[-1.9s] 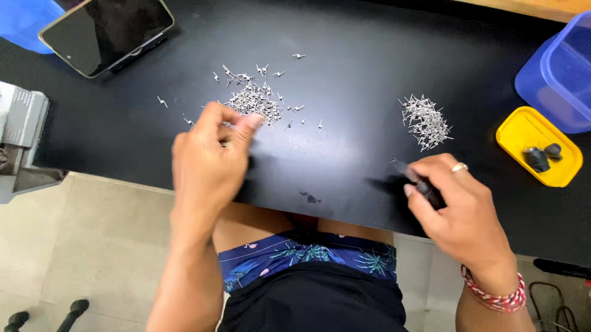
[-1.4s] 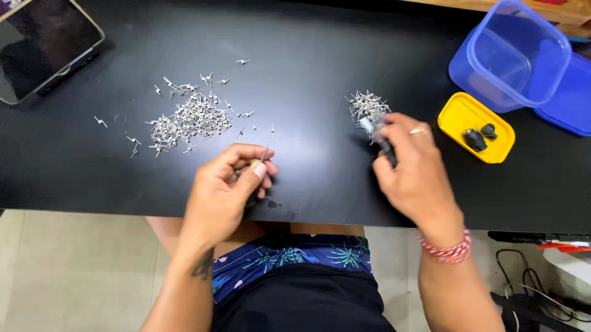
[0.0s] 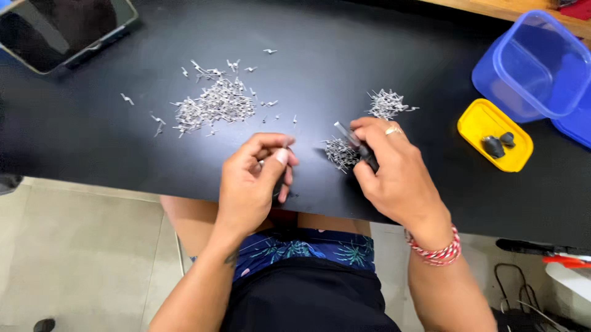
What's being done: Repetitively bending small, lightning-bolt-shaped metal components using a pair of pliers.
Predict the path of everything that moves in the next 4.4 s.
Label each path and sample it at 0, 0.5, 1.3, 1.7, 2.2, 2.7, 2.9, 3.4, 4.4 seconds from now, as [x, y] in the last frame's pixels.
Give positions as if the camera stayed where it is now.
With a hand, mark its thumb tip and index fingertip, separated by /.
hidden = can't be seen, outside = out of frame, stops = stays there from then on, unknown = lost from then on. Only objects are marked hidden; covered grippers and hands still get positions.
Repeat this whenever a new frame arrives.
black-handled pliers: [357, 146] [263, 92] [225, 64] [239, 65] [250, 90] [225, 79] [266, 100] [389, 93] [414, 155]
black-handled needle tool: [279, 177] [246, 173] [175, 104] [194, 84] [157, 111] [150, 109] [133, 149] [207, 164] [330, 185]
large pile of metal components: [216, 103] [216, 103] [225, 104] [234, 103] [221, 108] [217, 114] [215, 109] stops
left hand: [284, 152]/[291, 144] [232, 149]/[239, 138] [180, 107]/[187, 100] [199, 90]/[207, 88] [168, 115]/[173, 108] [166, 104]/[167, 101] [146, 145]/[148, 140] [214, 150]/[211, 149] [351, 181]/[358, 171]
right hand: [369, 162]/[359, 139] [269, 116]/[256, 105] [235, 80]/[221, 70] [259, 80]/[239, 73] [262, 112]/[248, 100] [237, 98]/[223, 87] [274, 118]/[264, 110] [381, 118]/[367, 102] [374, 162]/[386, 154]

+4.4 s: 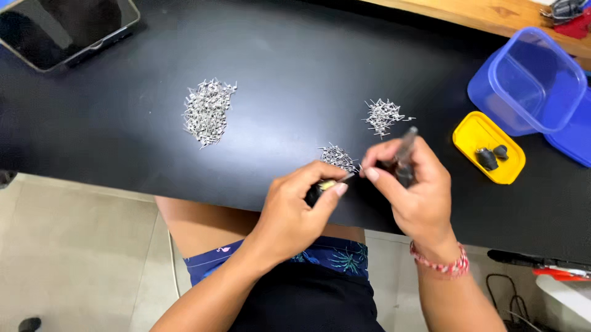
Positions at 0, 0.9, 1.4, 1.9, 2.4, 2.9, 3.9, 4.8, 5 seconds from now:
black-handled pliers: [404, 162] [361, 193] [342, 189] [345, 208] [348, 208] [351, 205] [374, 175] [372, 170] [372, 179]
black-handled needle tool: [320, 189] [295, 194] [288, 199] [282, 203] [290, 207] [284, 205] [184, 132] [314, 188] [312, 188]
lightning-bolt metal component: [359, 171] [311, 167] [308, 171] [311, 188] [313, 190] [311, 191] hidden hidden hidden
left hand: [341, 186]/[349, 176] [303, 170]/[308, 169] [300, 175]/[303, 175] [305, 184]/[303, 188] [307, 202]/[303, 200] [305, 197]/[305, 191] [205, 104]/[197, 132] [329, 188]/[338, 178] [328, 187]/[338, 179]
right hand: [365, 168]/[377, 160] [349, 204]/[346, 181] [342, 194]/[329, 178] [345, 211]/[330, 192] [353, 211]/[332, 198] [352, 210]/[336, 188] [376, 176]/[369, 173] [372, 172]/[369, 170] [368, 178]/[364, 177]

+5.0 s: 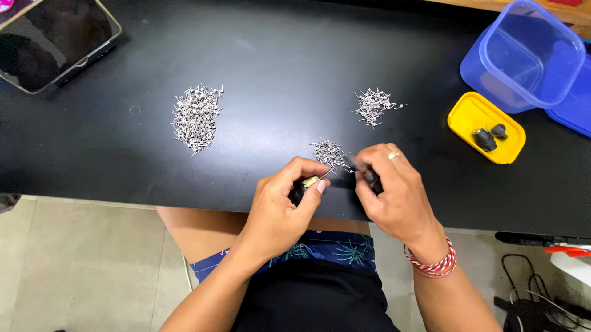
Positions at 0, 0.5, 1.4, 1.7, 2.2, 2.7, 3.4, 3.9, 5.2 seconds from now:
black-handled pliers: [365, 172] [390, 170] [342, 187] [338, 195] [342, 203] [347, 201] [335, 217] [386, 159] [374, 187]
black-handled needle tool: [304, 186] [312, 197] [288, 198] [279, 196] [284, 206] [283, 207] [266, 217] [174, 156] [301, 202]
lightning-bolt metal component: [351, 171] [345, 182] [308, 169] [307, 180] [305, 187] [305, 190] [302, 215] hidden hidden
left hand: [320, 183]/[329, 174] [335, 188]/[341, 184] [300, 178]/[302, 175] [298, 173]/[299, 181] [302, 199]/[296, 199] [301, 195]/[301, 176] [295, 215]/[295, 214] [204, 133]/[190, 130] [311, 181]/[316, 179]
right hand: [362, 170]/[357, 170] [350, 179]/[364, 173] [343, 189]/[326, 173] [340, 197]/[322, 180] [347, 205]/[322, 190] [353, 204]/[329, 185] [345, 210]/[321, 202] [380, 163]/[377, 157] [358, 193]/[352, 179]

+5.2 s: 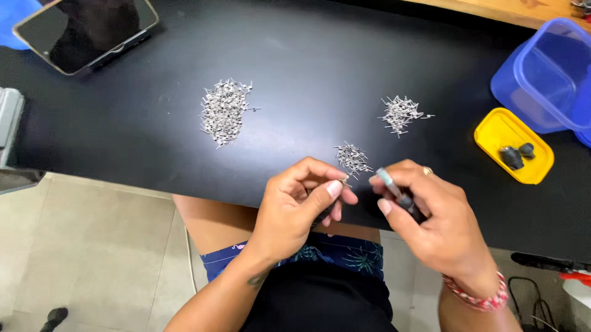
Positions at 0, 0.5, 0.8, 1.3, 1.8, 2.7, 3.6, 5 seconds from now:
black-handled pliers: [400, 196] [370, 196] [368, 208] [371, 213] [380, 208] [398, 211] [387, 158] [371, 197]
black-handled needle tool: [326, 205] [318, 204] [315, 208] [317, 229] [308, 204] [278, 213] [314, 189] [321, 207]
lightning-bolt metal component: [345, 182] [337, 177] [336, 190] [337, 196] [332, 190] [306, 218] hidden hidden
left hand: [338, 185]/[343, 183] [330, 182]/[333, 180] [331, 181]/[329, 193] [335, 209]/[319, 206] [329, 196]/[325, 182] [300, 213]/[289, 202] [331, 189]/[336, 181] [333, 184]/[336, 184]
right hand: [382, 201]/[377, 186] [372, 199]/[355, 186] [370, 211]/[352, 199] [372, 214]/[353, 199] [385, 210]/[365, 189] [391, 210]/[382, 197] [388, 163]/[384, 153] [371, 202]/[351, 185]

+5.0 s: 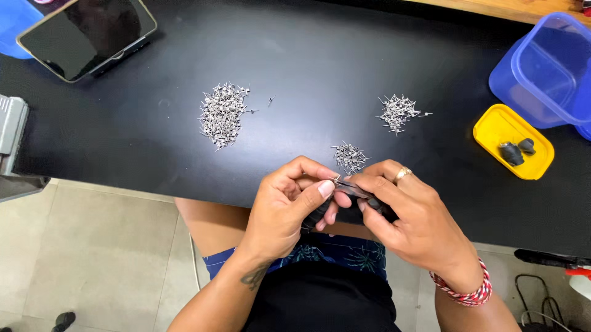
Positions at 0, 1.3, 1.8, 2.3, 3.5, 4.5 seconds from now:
black-handled pliers: [368, 196] [367, 206] [363, 215] [401, 174] [396, 189] [367, 210]
black-handled needle tool: [318, 207] [305, 201] [303, 214] [231, 175] [330, 207] [316, 210]
lightning-bolt metal component: [337, 180] [334, 187] [329, 204] hidden hidden hidden
lightning-bolt metal component: hidden hidden hidden hidden [361, 196] [336, 191]
left hand: [329, 184]/[332, 183] [328, 192]/[327, 189] [321, 208]/[326, 203] [257, 161]/[252, 121] [359, 201]/[355, 202] [329, 183]/[328, 194]
right hand: [367, 201]/[347, 183] [373, 209]/[350, 196] [369, 218]/[351, 203] [395, 177]/[394, 171] [367, 198]/[379, 193] [371, 215]/[352, 201]

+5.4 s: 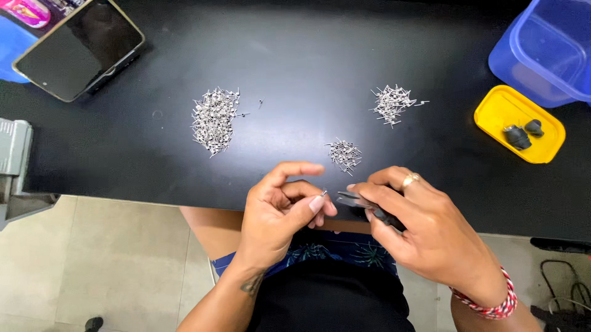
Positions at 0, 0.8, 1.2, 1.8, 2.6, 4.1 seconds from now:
black-handled pliers: [369, 206] [374, 202] [371, 179] [375, 162] [386, 186] [364, 210]
black-handled needle tool: [303, 208] [267, 200] [196, 159] [318, 197] [308, 193] [309, 214]
lightning-bolt metal component: hidden hidden hidden hidden [338, 175] [330, 195]
left hand: [320, 198]/[320, 173] [294, 195]/[288, 195] [219, 135]/[210, 146] [335, 195]/[347, 181] [326, 183]/[333, 177] [323, 200]/[323, 200]
right hand: [372, 211]/[352, 191] [373, 207]/[359, 195] [374, 175]/[359, 175] [383, 157]/[369, 157] [372, 196]/[362, 181] [371, 214]/[346, 199]

